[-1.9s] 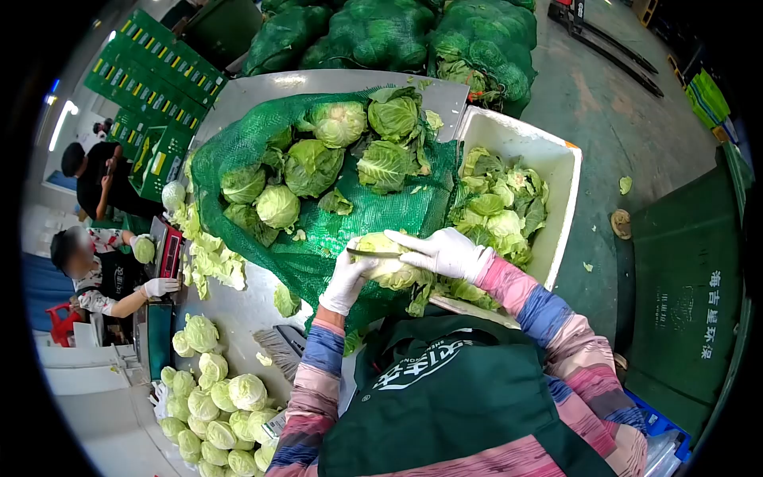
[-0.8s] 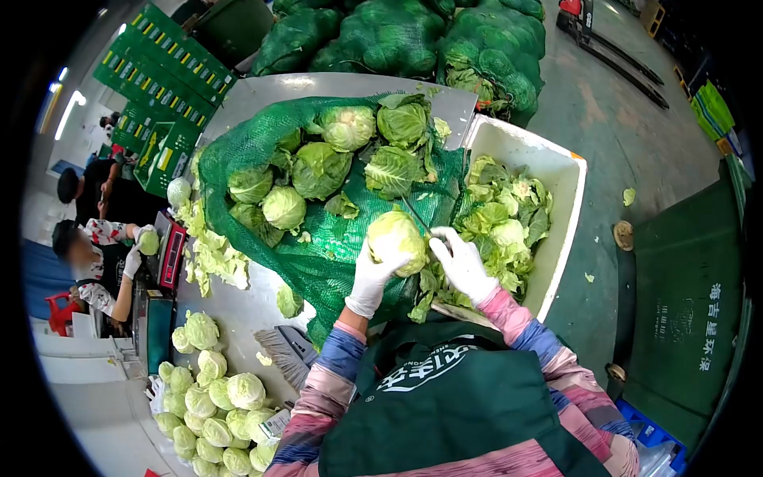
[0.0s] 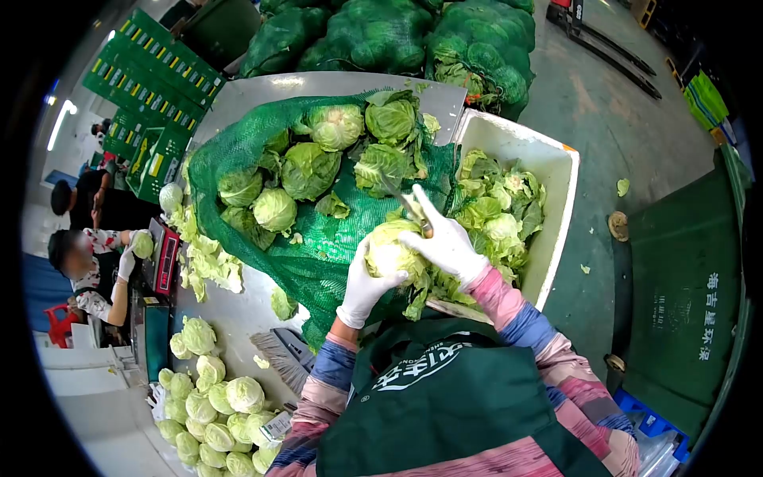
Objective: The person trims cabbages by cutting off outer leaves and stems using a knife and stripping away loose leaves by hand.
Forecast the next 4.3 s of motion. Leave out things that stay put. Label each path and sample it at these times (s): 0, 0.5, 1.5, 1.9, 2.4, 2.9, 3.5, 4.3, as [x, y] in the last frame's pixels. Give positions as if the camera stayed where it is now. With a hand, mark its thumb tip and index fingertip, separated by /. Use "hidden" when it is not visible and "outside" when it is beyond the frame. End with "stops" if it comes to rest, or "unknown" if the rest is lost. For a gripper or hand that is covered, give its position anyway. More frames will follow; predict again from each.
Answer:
knife: [405, 205] [430, 212] [390, 224] [371, 229] [387, 228] [405, 226] [415, 206] [377, 250]
pale green cabbage: [396, 250] [373, 237] [376, 240] [376, 238] [386, 231] [384, 240] [375, 239] [379, 244]
left hand: [406, 274]/[383, 234] [370, 254]/[366, 221] [346, 236]/[366, 223] [355, 242]/[376, 225] [353, 244]/[377, 216] [356, 247]/[378, 221] [334, 235]/[379, 226] [358, 245]/[368, 233]
right hand: [400, 241]/[419, 194] [419, 230]/[440, 203] [411, 225]/[409, 218] [390, 247]/[398, 203] [427, 214]/[439, 186] [407, 263]/[404, 225] [410, 238]/[408, 242] [393, 263]/[395, 213]

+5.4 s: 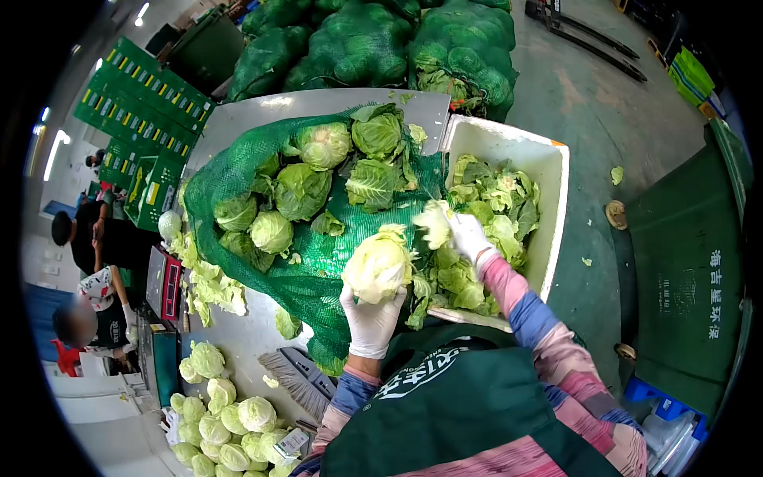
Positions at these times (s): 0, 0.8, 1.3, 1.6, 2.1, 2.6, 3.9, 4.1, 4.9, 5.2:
knife: hidden [437, 232] [396, 234] [440, 221] [376, 249] hidden [408, 219] [428, 211] [410, 245] [418, 254]
pale green cabbage: [378, 267] [384, 272] [381, 269] [382, 281] [377, 252] [374, 256] [394, 282] [384, 271] [331, 275] [238, 338]
left hand: [348, 281]/[370, 255] [358, 279]/[376, 250] [339, 270]/[382, 249] [335, 277]/[373, 257] [403, 270]/[353, 236] [403, 274]/[348, 244] [381, 271]/[388, 255] [355, 264]/[385, 251] [303, 278]/[326, 257] [227, 343]/[233, 328]
right hand: [443, 216]/[441, 219] [418, 240]/[417, 235] [401, 262]/[404, 223] [424, 242]/[424, 239] [397, 265]/[405, 234] [438, 217]/[430, 215] [406, 248]/[413, 254] [417, 240]/[417, 238] [416, 264]/[416, 257] [419, 271]/[420, 271]

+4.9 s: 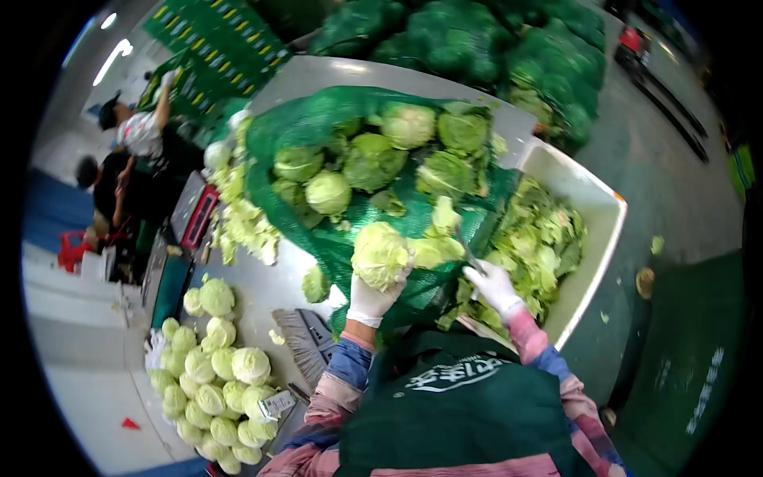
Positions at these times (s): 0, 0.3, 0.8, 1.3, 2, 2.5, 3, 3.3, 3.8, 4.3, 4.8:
knife: [466, 250] [469, 261] [454, 262] hidden hidden [459, 239] [458, 254] [463, 250] [477, 253] [466, 232] [457, 231]
pale green cabbage: [380, 255] [258, 287] [244, 290] stops
light green cabbage: [328, 193] [328, 193] [328, 193] [325, 187] [440, 239] [438, 249] [451, 253] [452, 254] [450, 263] [447, 254] [450, 257]
left hand: [354, 250]/[384, 237] [245, 289]/[256, 276] [283, 197]/[288, 186] [342, 187]/[302, 191] [456, 263]/[423, 224] [440, 273]/[425, 222] [464, 277]/[429, 232] [463, 278]/[429, 232] [459, 292]/[434, 240] [464, 270]/[427, 229] [460, 281]/[425, 235]
right hand: [467, 271]/[468, 264] [467, 278]/[466, 278] [456, 284]/[457, 282] [472, 279]/[474, 277] [466, 247]/[471, 244] [466, 265]/[468, 245] [478, 271]/[485, 264] [479, 266]/[488, 259] [481, 260]/[484, 266] [470, 251]/[482, 235] [458, 237]/[466, 233]

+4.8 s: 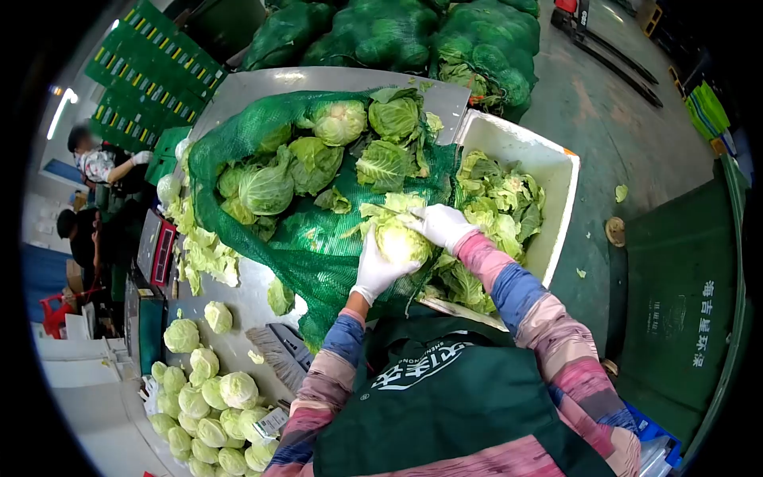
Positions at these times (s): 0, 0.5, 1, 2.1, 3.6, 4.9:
knife: [403, 213] [406, 213] [409, 213] [405, 213] [411, 209] [402, 186]
light green cabbage: [402, 241] [392, 234] [402, 220] [406, 218] [409, 214] [380, 225]
left hand: [415, 262]/[372, 224] [396, 236]/[364, 220] [413, 248]/[385, 198] [414, 246]/[388, 198] [424, 242]/[387, 202] [385, 244]/[367, 220]
right hand: [404, 219]/[413, 214] [428, 226]/[445, 209] [411, 226]/[432, 202] [411, 233]/[432, 207] [422, 227]/[436, 202] [393, 208]/[409, 214]

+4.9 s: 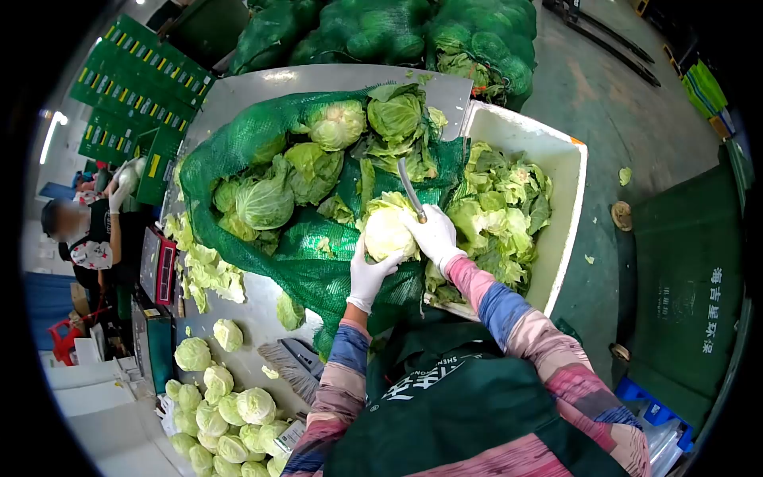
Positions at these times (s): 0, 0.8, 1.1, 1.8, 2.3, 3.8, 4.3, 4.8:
knife: [410, 191] [444, 198] [433, 212] [424, 208] [418, 205] [437, 195] [397, 209] [421, 210]
light green cabbage: [390, 234] [387, 242] [409, 244] [409, 246] [406, 249] [369, 245] [342, 282] [245, 328]
left hand: [396, 254]/[375, 229] [385, 249]/[365, 226] [423, 268]/[384, 224] [416, 263]/[381, 232] [410, 244]/[385, 239] [341, 250]/[368, 235] [346, 272]/[384, 256] [230, 341]/[244, 316]
right hand: [402, 216]/[419, 220] [437, 223]/[449, 225] [439, 232]/[440, 210] [438, 209]/[434, 203] [426, 226]/[436, 194] [432, 220]/[441, 215] [396, 240]/[393, 228] [497, 220]/[506, 210]

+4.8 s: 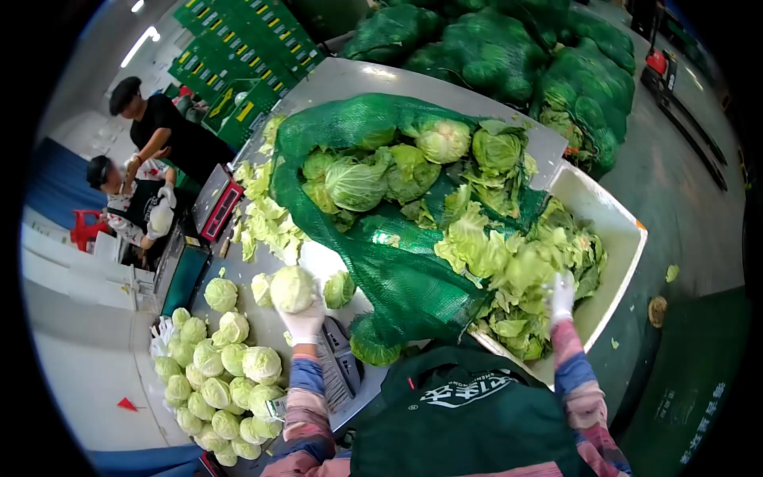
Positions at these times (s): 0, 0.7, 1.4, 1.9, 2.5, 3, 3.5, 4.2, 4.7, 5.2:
knife: [499, 241] [515, 250] [505, 231] [478, 238] [538, 222] [494, 262] [496, 257] [461, 269] [466, 262] hidden
light green cabbage: [292, 290] [251, 318] stops
leafy green cabbage: [355, 184] [360, 179] [435, 251] [473, 262] [476, 255] [481, 254] [482, 256] [450, 269] [459, 268] [443, 275]
left hand: [273, 295]/[295, 278] [333, 169]/[354, 190] [418, 250]/[416, 235] [430, 234]/[435, 228] [490, 286]/[467, 251] [490, 282]/[467, 248] [494, 287]/[473, 258] [464, 289]/[432, 257] [468, 295]/[440, 250] [442, 303]/[418, 257]
right hand: [554, 274]/[563, 268] [507, 271]/[509, 264] [486, 265]/[504, 233] [482, 271]/[493, 245] [520, 256]/[535, 238] [500, 284]/[504, 282] [499, 277]/[504, 279] [478, 280]/[481, 256] [472, 279]/[481, 247] [538, 246]/[555, 228]

